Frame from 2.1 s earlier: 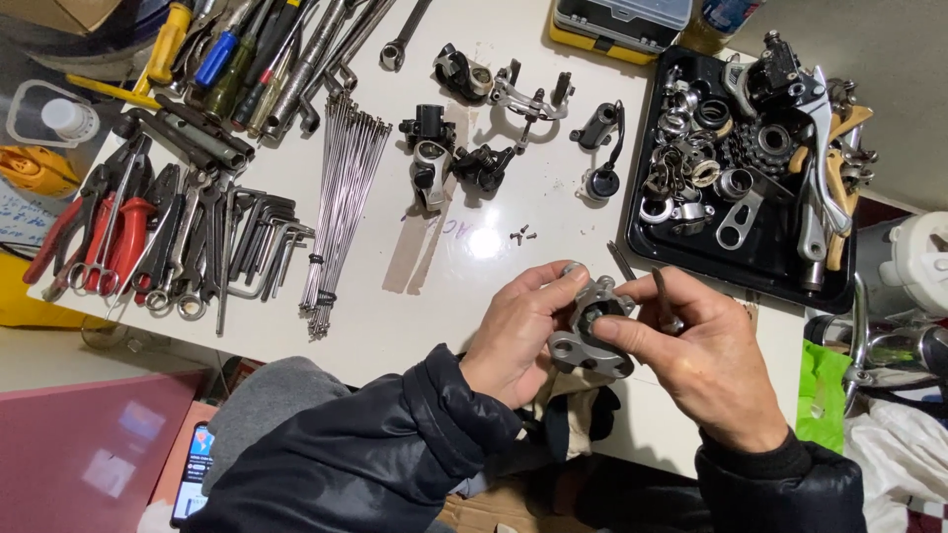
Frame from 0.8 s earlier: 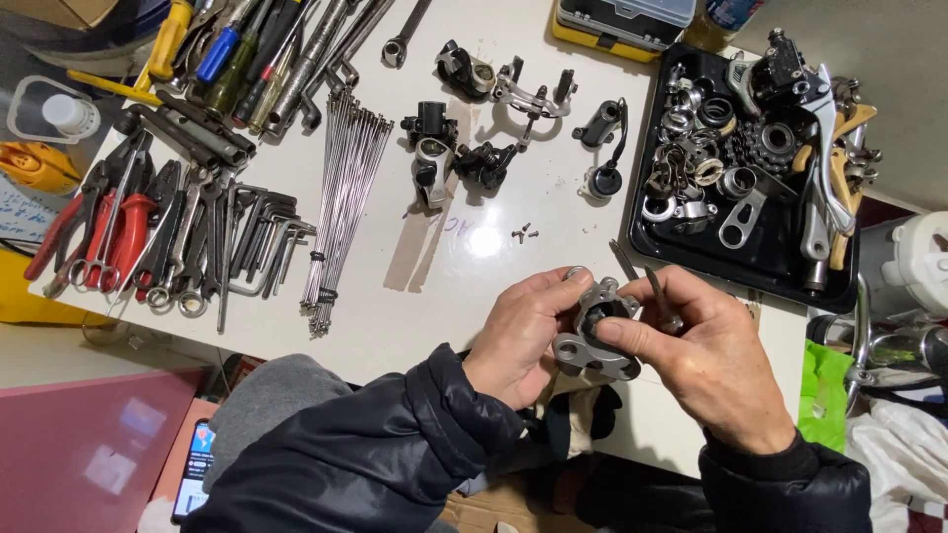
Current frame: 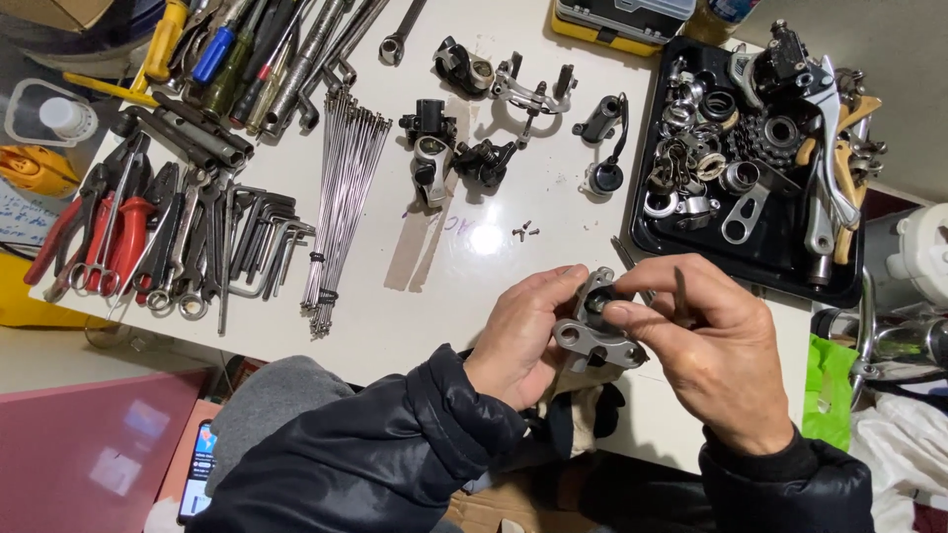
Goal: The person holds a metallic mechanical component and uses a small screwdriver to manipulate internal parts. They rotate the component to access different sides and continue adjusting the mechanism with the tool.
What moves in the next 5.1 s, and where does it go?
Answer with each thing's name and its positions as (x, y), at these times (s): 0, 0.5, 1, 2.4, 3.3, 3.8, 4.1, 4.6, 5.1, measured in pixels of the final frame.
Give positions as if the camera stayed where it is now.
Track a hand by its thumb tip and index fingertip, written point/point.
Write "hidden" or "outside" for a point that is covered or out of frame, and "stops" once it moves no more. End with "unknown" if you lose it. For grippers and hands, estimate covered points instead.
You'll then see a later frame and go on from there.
gray metal lock housing: (592, 326) (592, 321) (579, 311) (561, 310) (555, 306) (545, 305) stops
small amber-handled screwdriver: (683, 303) (681, 321) (679, 340) (730, 263) (731, 262) (727, 276) (719, 279) (715, 279) (711, 280)
small silver lock shaft: hidden hidden (607, 287) (627, 276) (626, 276) (622, 288) (619, 289) stops
left hand: (581, 268)/(588, 276) (581, 268)/(588, 277) (563, 258)/(572, 266) (549, 260)/(568, 277) (544, 265)/(566, 274) (528, 261)/(549, 275) stops
right hand: (612, 310)/(619, 296) (610, 315)/(606, 296) (642, 296)/(629, 283) (672, 263)/(659, 261) (667, 269)/(653, 267) (667, 285)/(652, 273) (661, 288)/(648, 276) (653, 287)/(643, 279) (648, 284)/(640, 278)

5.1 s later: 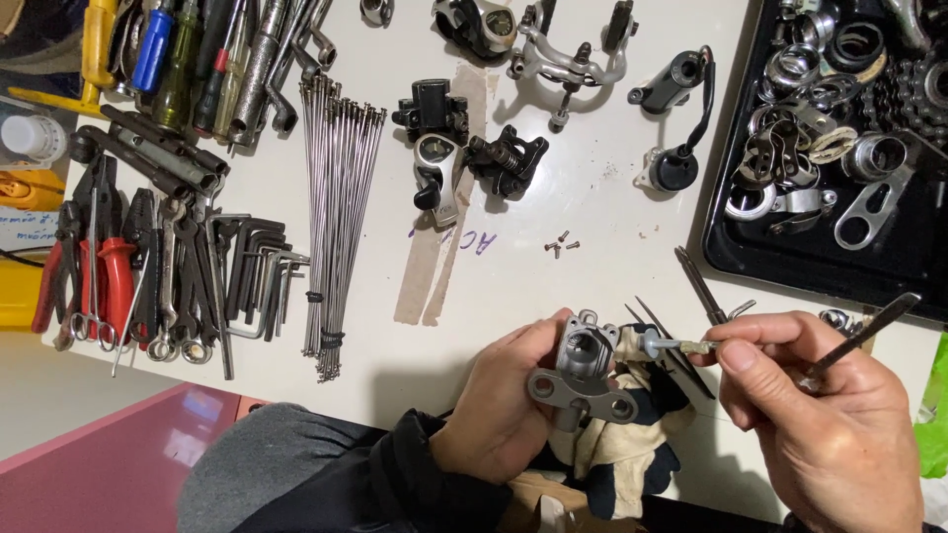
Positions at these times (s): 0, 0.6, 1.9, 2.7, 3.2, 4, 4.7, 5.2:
gray metal lock housing: (582, 375) (585, 374) (586, 373) (588, 370) (596, 371) (620, 386) (623, 381) (620, 374)
small amber-handled screwdriver: (829, 360) (821, 359) (747, 365) (731, 352) (825, 420) (707, 450) (708, 483) (710, 441)
small silver lock shaft: (678, 345) (673, 346) (642, 350) (642, 349) (660, 361) (646, 374) (654, 381) (649, 371)
left hand: (569, 310)/(587, 331) (569, 315)/(583, 329) (581, 339)/(602, 354) (568, 331)/(582, 344) (567, 323)/(575, 334) (586, 339)/(586, 330) (592, 345)/(586, 316) (586, 339)/(574, 310)
right hand: (729, 351)/(717, 336) (722, 350)/(713, 338) (677, 362)/(668, 353) (672, 357)/(669, 346) (705, 389)/(710, 369) (663, 397)/(655, 393) (666, 401)/(657, 402) (643, 411)/(637, 396)

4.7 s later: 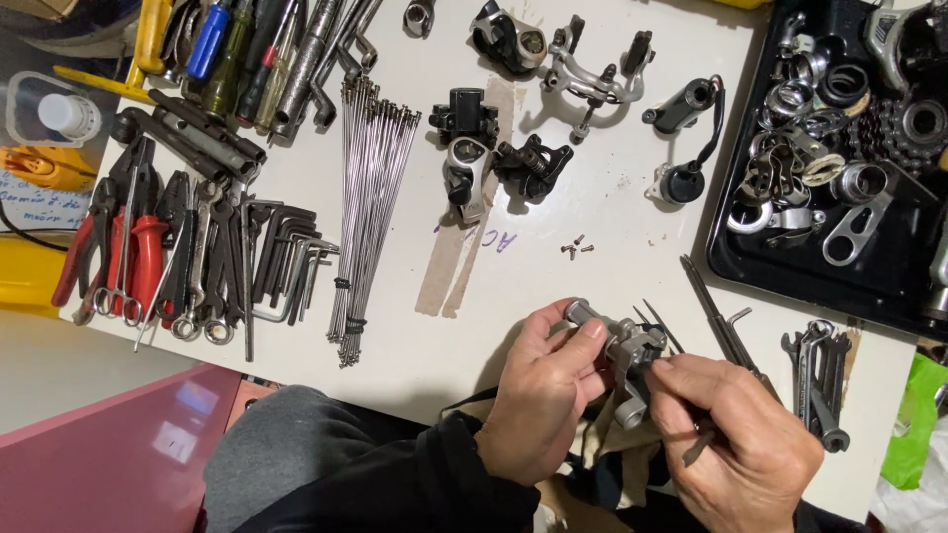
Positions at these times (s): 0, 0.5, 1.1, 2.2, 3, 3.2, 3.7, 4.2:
gray metal lock housing: (622, 358) (619, 352) (627, 346) (627, 343) (610, 333) (595, 325) (582, 335) (571, 330)
small amber-handled screwdriver: (699, 441) (700, 409) (712, 380) (701, 391) (722, 369) (845, 370) (683, 342) (647, 333)
small silver lock shaft: (652, 352) (646, 347) hidden hidden (650, 359) (713, 321) (627, 327) (612, 322)
left hand: (596, 322)/(588, 302) (590, 318)/(577, 296) (595, 313)/(582, 284) (602, 320)/(582, 279) (576, 301)/(557, 265) (550, 293)/(567, 295) (556, 299)/(591, 305) (542, 304)/(585, 307)
right hand: (663, 370)/(654, 371) (640, 384)/(635, 371) (648, 371)/(648, 368) (646, 376)/(648, 388) (653, 370)/(663, 380) (736, 369)/(736, 362) (641, 348)/(642, 359) (635, 343)/(643, 338)

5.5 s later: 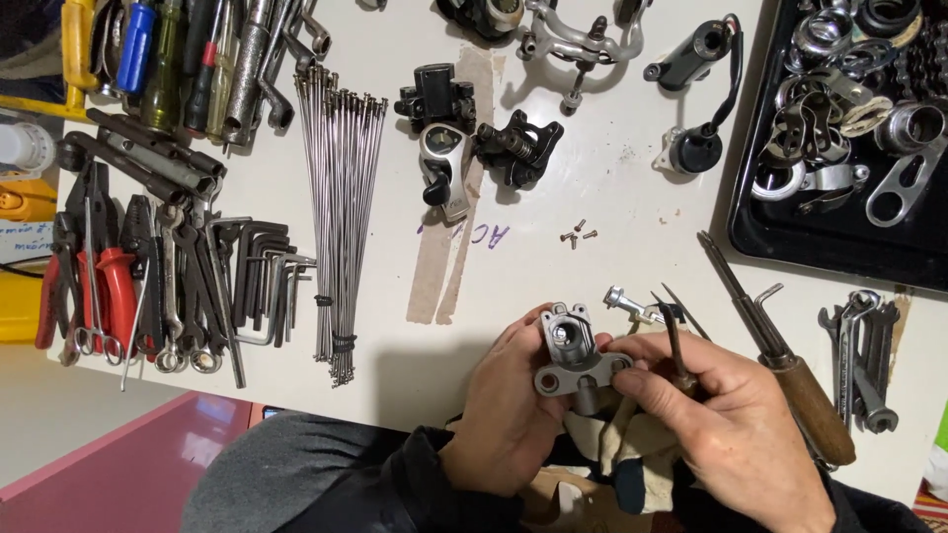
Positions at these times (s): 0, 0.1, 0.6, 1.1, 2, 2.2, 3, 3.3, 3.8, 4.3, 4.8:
gray metal lock housing: (573, 357) (572, 358) (580, 354) (585, 358) (580, 369) stops
small amber-handled screwdriver: (680, 367) (677, 369) (677, 361) (674, 363) (659, 374) (660, 374) (654, 379) stops
left hand: (562, 330)/(576, 317) (563, 329)/(579, 327) (559, 326)/(582, 320) (553, 310)/(586, 322) (551, 326)/(573, 311) (558, 316)/(574, 322) (555, 336)/(568, 312) (555, 334)/(571, 312) (562, 339)/(571, 343) (558, 329)/(572, 344) (572, 327)/(575, 339)
right hand: (619, 377)/(602, 349) (616, 378)/(601, 354) (627, 371)/(603, 352) (628, 384)/(604, 356) (616, 402)/(617, 405) (616, 405)/(618, 407) (613, 410)/(632, 421) (613, 411)/(632, 420) (611, 407)/(624, 413) (607, 409)/(615, 406) (609, 409)/(611, 398)

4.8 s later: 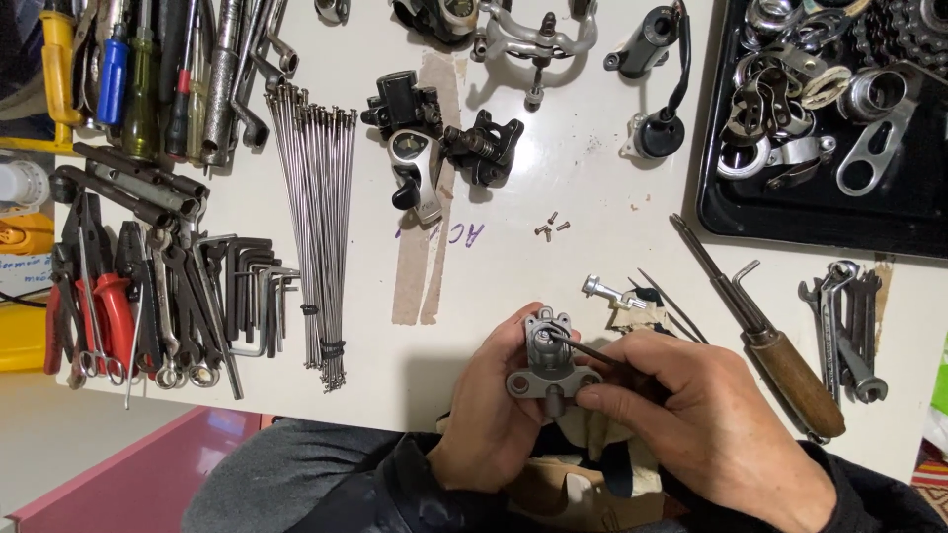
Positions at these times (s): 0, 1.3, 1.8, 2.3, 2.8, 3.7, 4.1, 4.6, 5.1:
small amber-handled screwdriver: (622, 367) (651, 317) (612, 342) (601, 339) (595, 329) stops
dark metal tweezers: (670, 308) (670, 308) (670, 308) (670, 308) (684, 315) (673, 338) (621, 366) (585, 361) (577, 359)
left hand: (544, 317)/(546, 329) (536, 324)/(561, 330) (537, 320)/(563, 321) (546, 310)/(564, 329) (539, 304)/(568, 326) (520, 316)/(548, 300) (528, 313)/(558, 309) (545, 316)/(541, 347) (542, 312)/(542, 337)
right hand: (584, 395)/(587, 385) (667, 351)/(661, 320) (632, 369)/(639, 358) (625, 366)/(620, 369) (744, 324)/(727, 330) (699, 366)/(690, 339) (635, 387)/(627, 366) (604, 373)/(602, 358) (602, 369)/(612, 389)

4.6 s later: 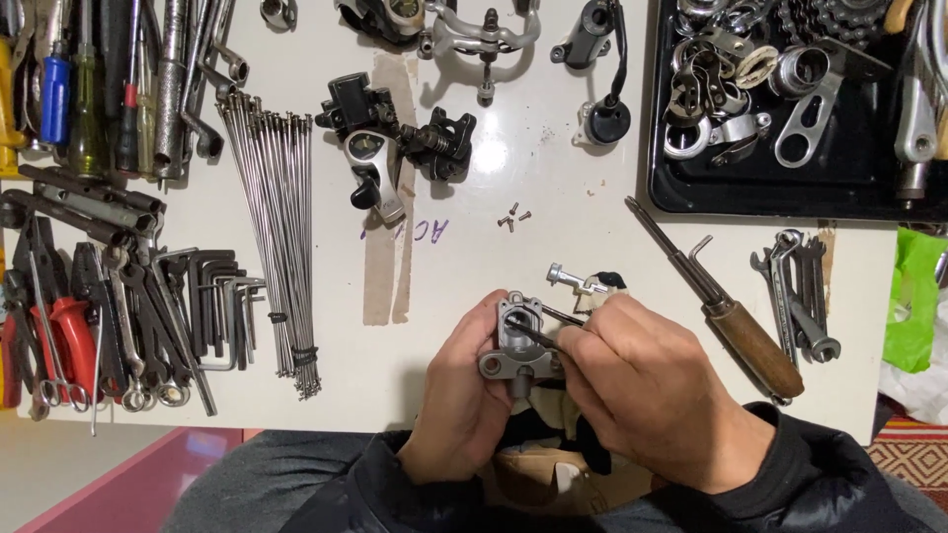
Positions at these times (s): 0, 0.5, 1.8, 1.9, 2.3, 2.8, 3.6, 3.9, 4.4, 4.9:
dark metal tweezers: (542, 339) (536, 337) (525, 339) (523, 339) (527, 330) (527, 326) (541, 337) stops
left hand: (508, 302)/(505, 332) (505, 299)/(506, 323) (508, 317)/(519, 318) (502, 313)/(520, 304) (505, 310)/(520, 302) (507, 316)/(519, 295) (501, 315)/(512, 292) (504, 315)/(515, 293) (494, 315)/(510, 292) (503, 326)/(514, 297)
right hand: (565, 350)/(562, 336) (561, 346)/(573, 366) (543, 352)/(533, 354) (541, 351)/(539, 355) (547, 357)/(539, 353) (557, 356)/(538, 356) (547, 351)/(546, 352) (551, 347)/(551, 349) (547, 355)/(548, 358) (553, 352)/(546, 337)

